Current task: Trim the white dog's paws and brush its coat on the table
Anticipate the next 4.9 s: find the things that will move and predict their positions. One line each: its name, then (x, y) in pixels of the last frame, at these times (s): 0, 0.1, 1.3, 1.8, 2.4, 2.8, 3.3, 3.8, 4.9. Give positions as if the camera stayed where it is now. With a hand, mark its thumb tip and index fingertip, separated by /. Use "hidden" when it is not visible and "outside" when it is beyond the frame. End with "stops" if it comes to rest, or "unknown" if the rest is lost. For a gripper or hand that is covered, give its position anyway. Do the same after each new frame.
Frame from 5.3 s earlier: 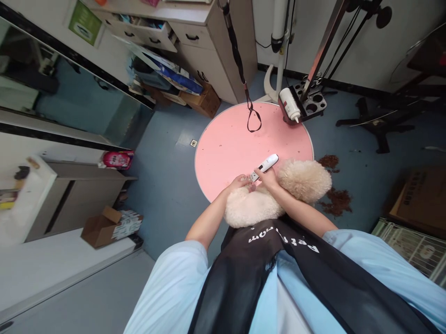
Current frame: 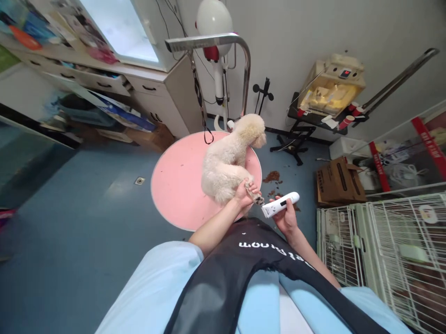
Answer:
white electric pet clipper: hidden (284, 202) (273, 219) (278, 222) (271, 221) (282, 214) (283, 204) (272, 217) (284, 204)
left hand: (249, 178)/(248, 186) (251, 178)/(249, 185) (253, 173)/(251, 180) (254, 174)/(252, 179) (254, 172)/(252, 177) stops

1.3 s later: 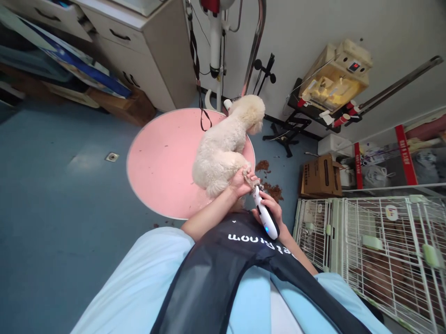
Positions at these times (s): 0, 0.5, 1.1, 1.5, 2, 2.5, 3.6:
white electric pet clipper: (265, 214) (270, 218) (262, 216) (275, 211) (277, 201) (265, 213) (277, 201)
right hand: (252, 212)/(260, 204) (255, 215)/(259, 205) (253, 211)/(252, 204) (262, 210)/(269, 201) (264, 205)/(270, 194) (251, 211)/(262, 202) (264, 200)/(272, 193)

